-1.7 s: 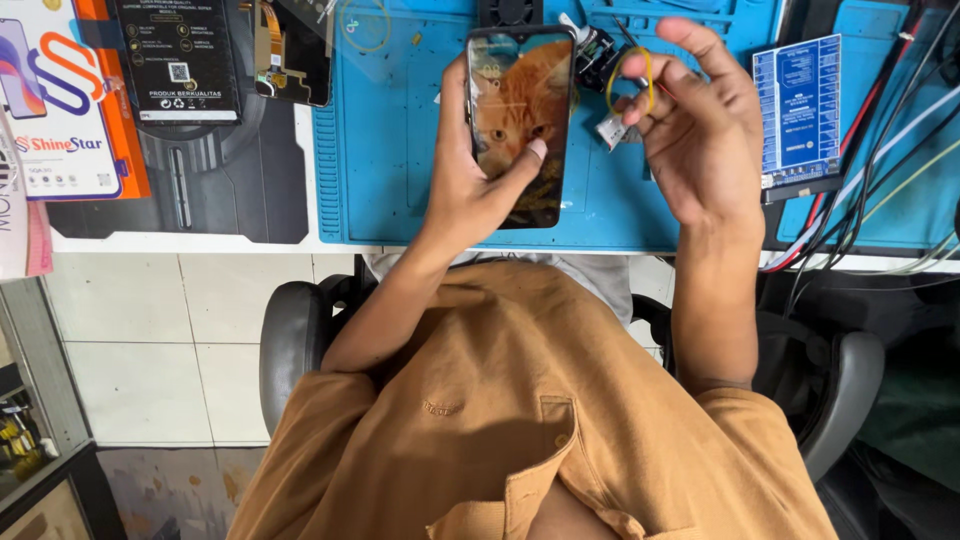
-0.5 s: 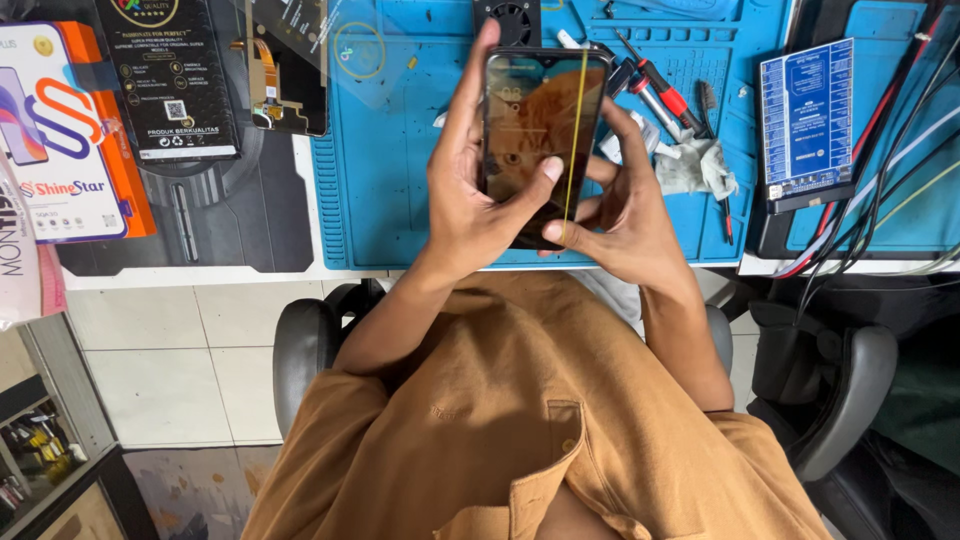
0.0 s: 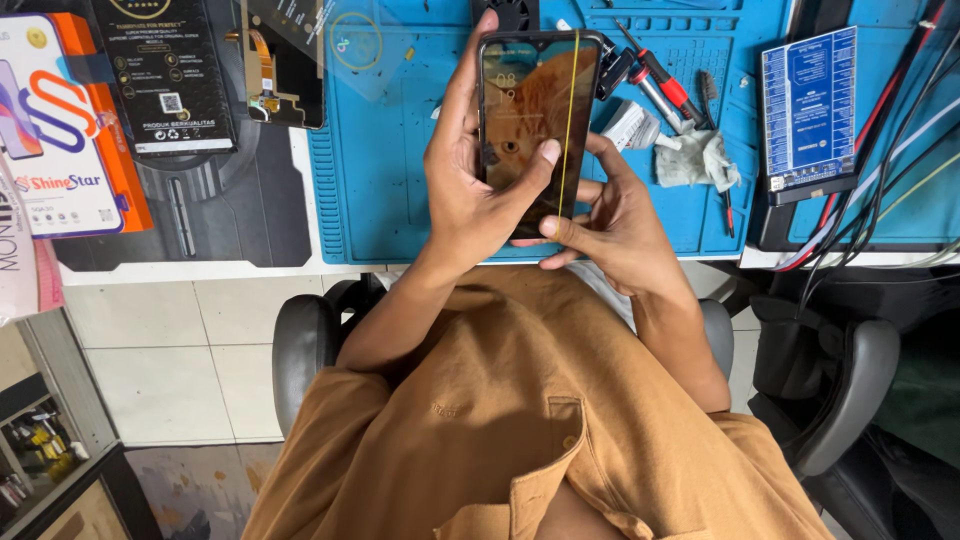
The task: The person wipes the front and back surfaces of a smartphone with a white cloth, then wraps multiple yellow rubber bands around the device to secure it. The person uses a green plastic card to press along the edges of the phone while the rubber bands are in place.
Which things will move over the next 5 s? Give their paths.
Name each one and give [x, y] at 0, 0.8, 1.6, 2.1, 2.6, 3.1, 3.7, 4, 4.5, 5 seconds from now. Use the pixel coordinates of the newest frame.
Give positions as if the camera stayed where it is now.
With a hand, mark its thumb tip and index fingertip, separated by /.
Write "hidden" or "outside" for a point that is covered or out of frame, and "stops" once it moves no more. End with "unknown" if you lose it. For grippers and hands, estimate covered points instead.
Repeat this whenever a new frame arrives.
smartphone: [537, 135] [488, 112] [422, 145] [514, 158] [525, 169] [529, 176] [548, 185] [546, 185] [552, 180] [558, 188]
yellow rubber band: [570, 127] [526, 109] [455, 141] [481, 152] [496, 128] [494, 129] [521, 145] [521, 145] [524, 144] [534, 147]
yellow rubber band: hidden [566, 109] [612, 105] [645, 101] [638, 127] [621, 148] [601, 151] [598, 152] [594, 167] [608, 128]
left hand: [554, 140]/[479, 38] [446, 132]/[431, 30] [367, 122]/[468, 67] [518, 161]/[467, 82] [510, 142]/[504, 121] [507, 139]/[502, 127] [526, 162]/[520, 138] [519, 156]/[517, 139] [536, 159]/[527, 137] [543, 170]/[529, 145]
right hand: [543, 223]/[563, 140] [529, 220]/[557, 153] [549, 116]/[550, 106] [657, 76]/[639, 72] [648, 122]/[640, 105] [596, 144]/[621, 73] [582, 136]/[599, 103] [582, 140]/[601, 98] [578, 152]/[592, 131] [568, 179]/[675, 24]

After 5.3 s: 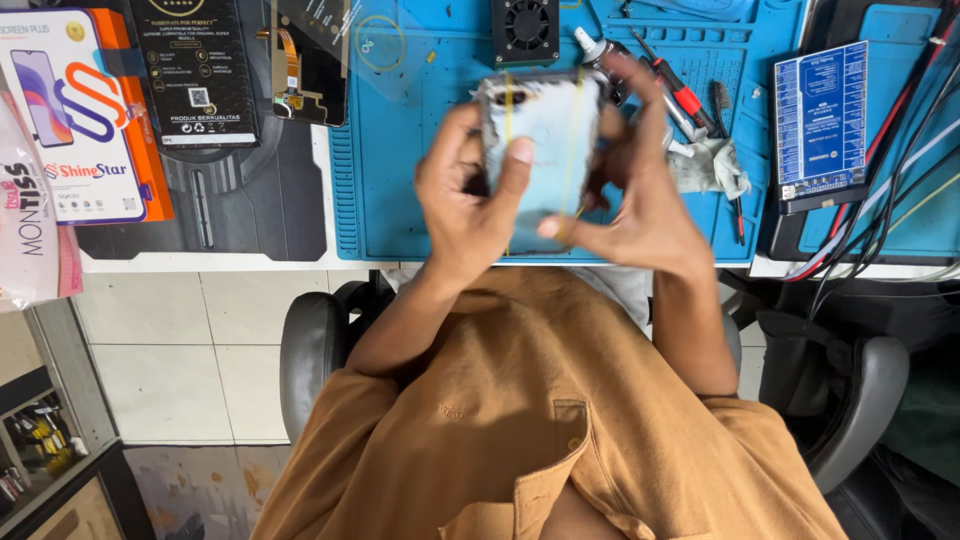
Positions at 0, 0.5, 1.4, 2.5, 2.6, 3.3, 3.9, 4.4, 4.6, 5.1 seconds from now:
smartphone: [540, 162] [532, 149] [450, 138] [541, 185] [540, 188] [535, 180] [562, 170] [582, 147] [587, 154] [500, 216]
yellow rubber band: [509, 127] [499, 118] [428, 153] [521, 163] [527, 165] [511, 165] [525, 146] [512, 166] [506, 175] [493, 194]
yellow rubber band: [571, 158] [565, 149] [469, 167] [559, 198] [554, 206] [543, 204] [587, 178] [553, 204] [536, 217] [502, 242]
yellow rubber band: hidden hidden hidden [664, 102] [668, 104] [572, 161] [707, 169] [646, 118] [612, 146] [546, 200]
left hand: [525, 141]/[509, 108] [518, 126]/[501, 102] [453, 115]/[405, 56] [545, 198]/[534, 107] [537, 200]/[522, 118] [518, 189]/[505, 132] [549, 171]/[514, 123] [534, 194]/[561, 136] [537, 189]/[574, 135] [507, 220]/[516, 147]
right hand: [537, 221]/[616, 64] [547, 234]/[576, 124] [569, 138]/[577, 130] [716, 83]/[701, 57] [687, 113]/[692, 42] [595, 200]/outside [780, 140]/[906, 28] [610, 106]/[609, 93] [624, 110]/[596, 100] [565, 250]/[537, 143]

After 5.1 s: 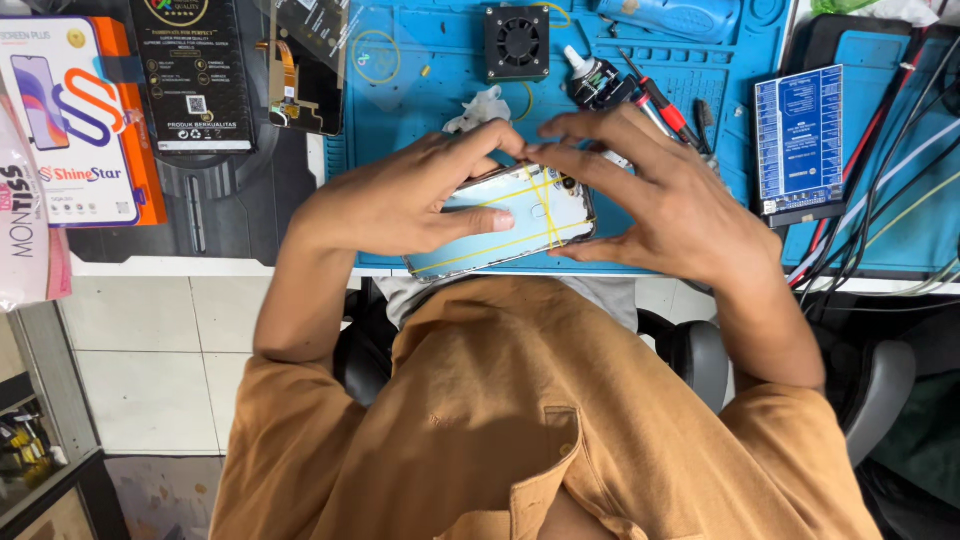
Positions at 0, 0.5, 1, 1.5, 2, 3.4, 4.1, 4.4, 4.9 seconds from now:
smartphone: [501, 222] [498, 229] [405, 99] [490, 116] [517, 145] [493, 54] [615, 68] [621, 108] [604, 123]
yellow rubber band: [495, 201] [494, 206] [377, 105] [460, 117] [487, 140] [442, 23] hidden hidden hidden
yellow rubber band: [502, 247] [502, 256] [426, 102] [512, 116] [531, 145] [521, 69] hidden hidden hidden
yellow rubber band: [546, 207] [555, 215] [393, 19] [484, 48] [522, 85] hidden hidden hidden hidden
yellow rubber band: [516, 100] [516, 100] [516, 100] [552, 128] [638, 148] [591, 149] [690, 50] [683, 75] [653, 111]
left hand: [507, 226]/[517, 156] [504, 236]/[520, 178] [364, 112]/[393, 52] [473, 152]/[457, 72] [517, 172]/[500, 96] [465, 58]/[439, 6] [571, 109]/[556, 76] [561, 142]/[579, 103] [536, 148]/[604, 115]
right hand: [564, 256]/[538, 152] [582, 258]/[542, 162] [547, 128]/[539, 113] [572, 136]/[565, 120] [687, 135]/[676, 107] [664, 172]/[837, 20] [682, 54]/outside [695, 76]/outside [671, 83]/[617, 89]

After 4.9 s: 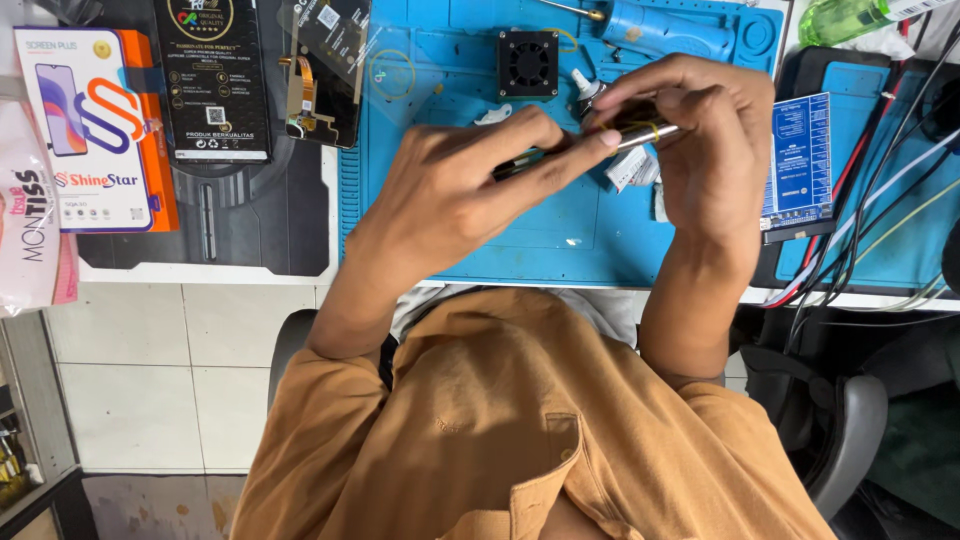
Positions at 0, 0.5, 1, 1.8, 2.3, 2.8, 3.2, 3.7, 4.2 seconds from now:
smartphone: [607, 141] [558, 126] [562, 138] [548, 192] [530, 209] [522, 214] [513, 212] [432, 120] [477, 111]
yellow rubber band: hidden [546, 99] [550, 107] [535, 171] [525, 184] [519, 189] [509, 187] [397, 96] [448, 125]
yellow rubber band: hidden [561, 174] [564, 179] [551, 226] [528, 240] [522, 245] [512, 243] [447, 126] [505, 104]
yellow rubber band: hidden [632, 97] [634, 110] [610, 176] [588, 200] [581, 207] [567, 198] [441, 55] [450, 46]
yellow rubber band: [655, 131] [558, 135] [562, 144] [552, 195] [536, 211] [528, 211] [520, 220] [432, 113] [477, 100]
yellow rubber band: [567, 39] [567, 39] [567, 39] [567, 39] [567, 39] [567, 39] [567, 39] [622, 37] [669, 35]
left hand: [542, 162]/[610, 133] [529, 127]/[547, 47] [529, 128]/[545, 69] [530, 218]/[565, 113] [534, 228]/[559, 148] [530, 234]/[552, 152] [511, 222]/[526, 155] [401, 125]/[392, 60] [469, 139]/[440, 88]
right hand: [670, 106]/[619, 110] [613, 225]/[699, 57] [592, 196]/[682, 71] [609, 234]/[619, 93] [598, 260]/[601, 132] [584, 265]/[590, 141] [623, 274]/[611, 114] [571, 47]/[578, 16] [637, 65]/[653, 63]

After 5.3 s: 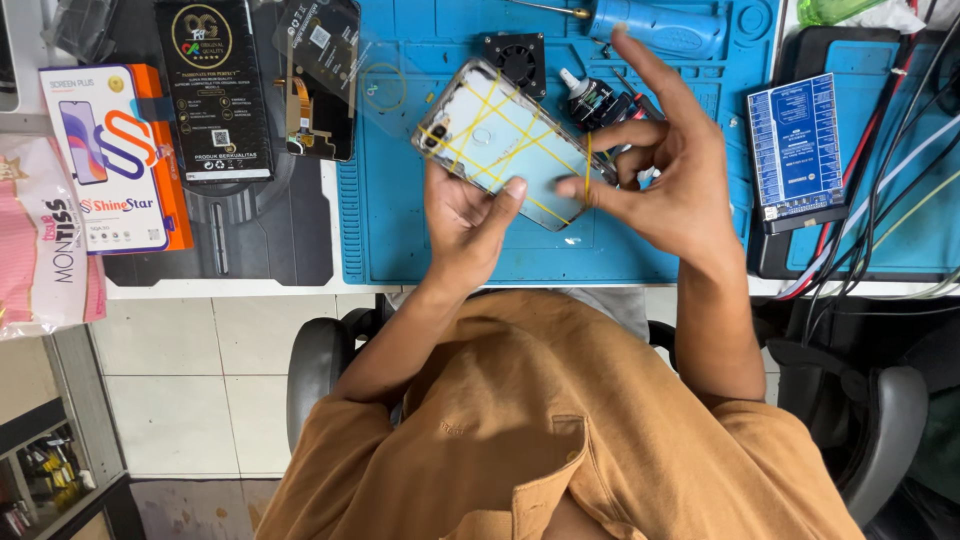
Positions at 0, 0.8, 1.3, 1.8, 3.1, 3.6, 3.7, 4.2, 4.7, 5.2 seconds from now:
smartphone: [506, 145] [545, 186] [553, 188] [585, 227] [551, 218] [537, 191] [539, 182] [496, 118] [492, 124] [399, 100]
yellow rubber band: [489, 172] [554, 208] [567, 220] [598, 235] [562, 247] [553, 222] [556, 215] [528, 116] [524, 114] [416, 78]
yellow rubber band: [525, 132] [543, 158] [556, 179] hidden [574, 194] [553, 159] [550, 149] [468, 123] [467, 124] [375, 116]
yellow rubber band: [468, 117] [464, 159] [460, 193] [456, 273] [458, 275] [464, 262] [473, 257] [490, 209] [503, 205] [514, 266]
yellow rubber band: [506, 147] [502, 167] [500, 183] [528, 250] [515, 255] [509, 236] [514, 224] [504, 166] [504, 163] [444, 121]
yellow rubber band: [588, 168] [602, 165] [654, 175] [706, 187] [649, 182] [660, 156] [667, 145] [580, 199] hidden hidden
left hand: [517, 181]/[478, 126] [540, 204]/[524, 169] [534, 208]/[520, 167] [549, 266]/[555, 205] [544, 214]/[533, 216] [518, 185]/[522, 200] [515, 176]/[526, 189] [449, 116]/[493, 89] [442, 116]/[497, 87] [375, 127]/[372, 65]
right hand: [567, 194]/[628, 53] [590, 190]/[595, 51] [635, 182]/[646, 121] [680, 203]/[731, 164] [640, 186]/[672, 132] [619, 181]/[632, 160] [626, 171]/[631, 156] [555, 221]/[559, 200] [572, 202]/[565, 199] [552, 235]/[537, 234]

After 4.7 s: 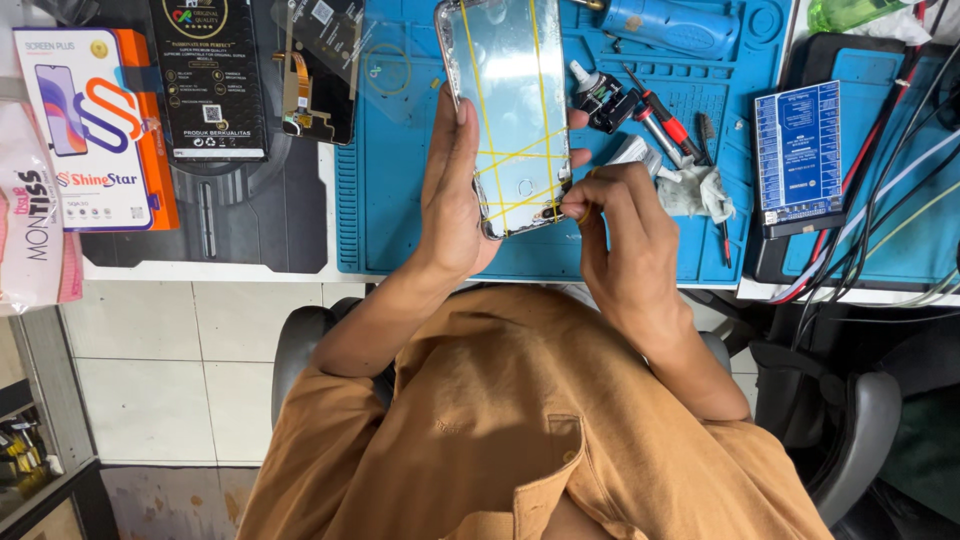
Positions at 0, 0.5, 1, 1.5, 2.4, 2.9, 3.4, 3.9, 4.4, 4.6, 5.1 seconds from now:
smartphone: [507, 114] [409, 83] [483, 101] [482, 104] [478, 102] [477, 103] [434, 83] [453, 80] [472, 93] [479, 102] [488, 100]
yellow rubber band: [542, 105] [429, 61] [513, 86] [512, 88] [509, 78] [508, 82] [462, 61] [498, 72] [515, 75] [570, 76] hidden
yellow rubber band: [482, 112] [384, 98] [464, 107] [466, 107] [470, 105] [459, 111] [418, 105] [435, 93] [463, 105] [473, 139] [476, 103]
yellow rubber band: [525, 202] [528, 265] [550, 186] stops
yellow rubber band: [518, 156] [455, 108] [496, 139] [494, 142] [491, 150] [503, 132] [491, 133] [557, 182] stops
left hand: [457, 103]/[514, 75] [384, 111]/[381, 44] [427, 100]/[504, 62] [429, 95]/[508, 57] [431, 109]/[503, 72] [416, 97]/[495, 54] [379, 125]/[425, 40] [377, 84]/[462, 24] [421, 127]/[492, 38] [417, 102]/[512, 55] [434, 89]/[513, 57]
right hand: [583, 199]/[577, 196] [559, 231]/[547, 231] [563, 143]/[557, 120] [555, 142]/[543, 131] [517, 136]/[519, 134] [584, 169]/[572, 163] [538, 209]/[532, 204] [574, 153]/[562, 125] [558, 134]/[559, 135] [619, 89]/[613, 97] [597, 148]/[585, 128]

